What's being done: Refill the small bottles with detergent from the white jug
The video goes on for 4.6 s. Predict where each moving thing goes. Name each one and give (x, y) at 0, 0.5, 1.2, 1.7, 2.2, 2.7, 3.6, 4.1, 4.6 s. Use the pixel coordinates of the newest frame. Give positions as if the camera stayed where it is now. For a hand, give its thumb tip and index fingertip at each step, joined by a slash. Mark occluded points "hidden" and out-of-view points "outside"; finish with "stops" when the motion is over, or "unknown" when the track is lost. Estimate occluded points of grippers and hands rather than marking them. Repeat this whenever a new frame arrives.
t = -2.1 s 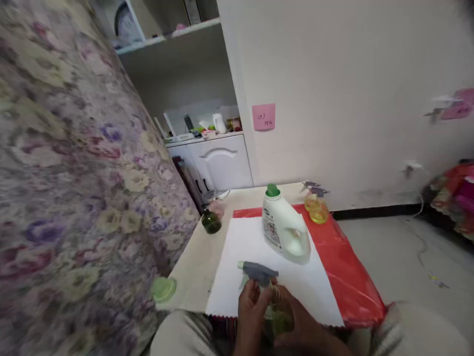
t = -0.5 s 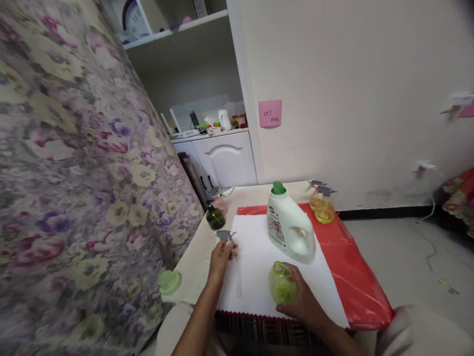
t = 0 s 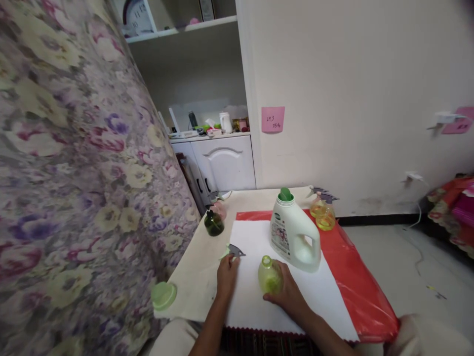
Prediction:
white detergent jug: (294, 233) (294, 233) (294, 233) (293, 231) (292, 232) (318, 243) (349, 281) (345, 276) (343, 269)
left hand: (238, 258)/(236, 257) (238, 255)/(236, 257) (234, 271)/(231, 265) (267, 264)/(262, 248) (266, 259)/(269, 253) (264, 261)/(265, 251) (269, 262)/(272, 255) stops
right hand: (265, 297)/(273, 261) (262, 293)/(272, 258) (308, 273)/(312, 259) (303, 238)/(304, 232) (299, 229)/(310, 240) (320, 233)/(331, 239) (330, 272)/(338, 265) (324, 267)/(328, 253) (321, 263)/(327, 250)

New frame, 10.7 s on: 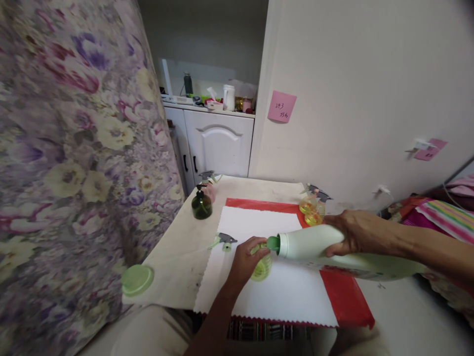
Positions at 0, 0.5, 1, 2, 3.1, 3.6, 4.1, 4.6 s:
white detergent jug: (340, 252) (340, 252) (340, 251) (340, 252) (340, 250) (340, 251) (340, 253) (331, 269)
right hand: (325, 253)/(331, 237) (325, 253)/(333, 237) (324, 253)/(334, 238) (324, 252)/(334, 237) (324, 252)/(335, 236) (324, 252)/(334, 236) (325, 254)/(333, 239) (328, 264)/(329, 252)

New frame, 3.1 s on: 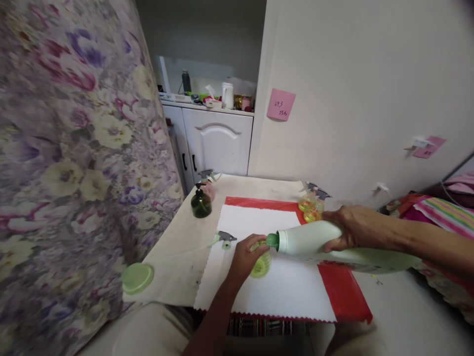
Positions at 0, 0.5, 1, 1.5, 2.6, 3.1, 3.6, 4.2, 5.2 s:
yellow-green spray bottle body: (260, 264) (260, 264) (259, 264) (261, 261) (262, 256) (262, 258) (269, 265) (276, 269) (277, 276)
gray trigger spray head: (226, 237) (226, 237) (226, 237) (226, 237) (226, 237) (226, 237) (226, 237) (228, 236) (263, 221)
white detergent jug: (338, 247) (338, 248) (338, 250) (329, 266) (275, 211) stops
left hand: (268, 247)/(270, 241) (268, 247)/(270, 241) (267, 247)/(269, 242) (265, 246)/(268, 240) (264, 244)/(265, 239) (262, 246)/(264, 236) (240, 246)/(243, 241) (232, 242)/(229, 245) (286, 235)/(269, 220)
right hand: (322, 249)/(333, 233) (322, 249)/(332, 234) (324, 251)/(331, 236) (326, 261)/(327, 249) (285, 210)/(288, 213) (277, 259)/(281, 239) (265, 284)/(269, 249) (273, 294)/(275, 253) (272, 303)/(274, 257)

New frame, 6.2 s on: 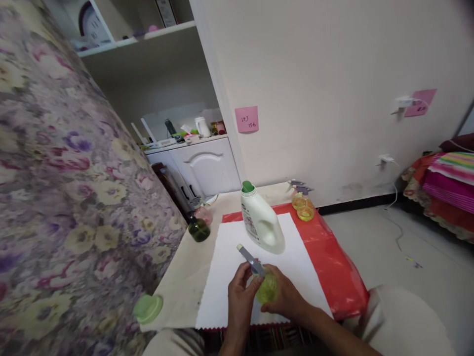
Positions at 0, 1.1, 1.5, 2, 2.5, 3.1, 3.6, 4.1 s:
yellow-green spray bottle body: (267, 287) (268, 288) (268, 287) (268, 287) (267, 287) (267, 293) (270, 300) hidden
gray trigger spray head: (253, 262) (243, 260) stops
left hand: (262, 274)/(257, 263) (255, 272)/(250, 259) (253, 270)/(251, 257) (254, 272)/(251, 258) (252, 271)/(248, 256) (250, 269)/(248, 257) stops
right hand: (261, 315)/(262, 267) (267, 314)/(267, 270) (266, 313)/(265, 269) (266, 312)/(268, 269) (266, 312)/(266, 270) (267, 314)/(263, 272) (276, 291)/(264, 283) unknown

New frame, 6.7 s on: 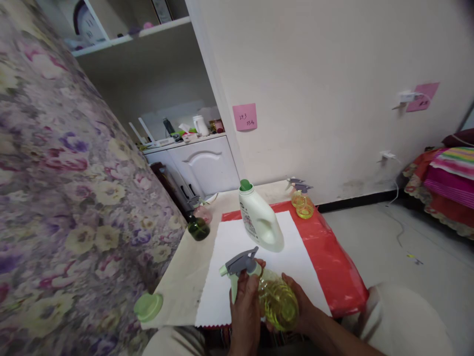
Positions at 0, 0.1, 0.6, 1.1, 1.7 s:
left hand: (255, 274)/(256, 265) (256, 273)/(258, 262) (258, 269)/(262, 262) (257, 271)/(259, 263) (263, 271)/(268, 267)

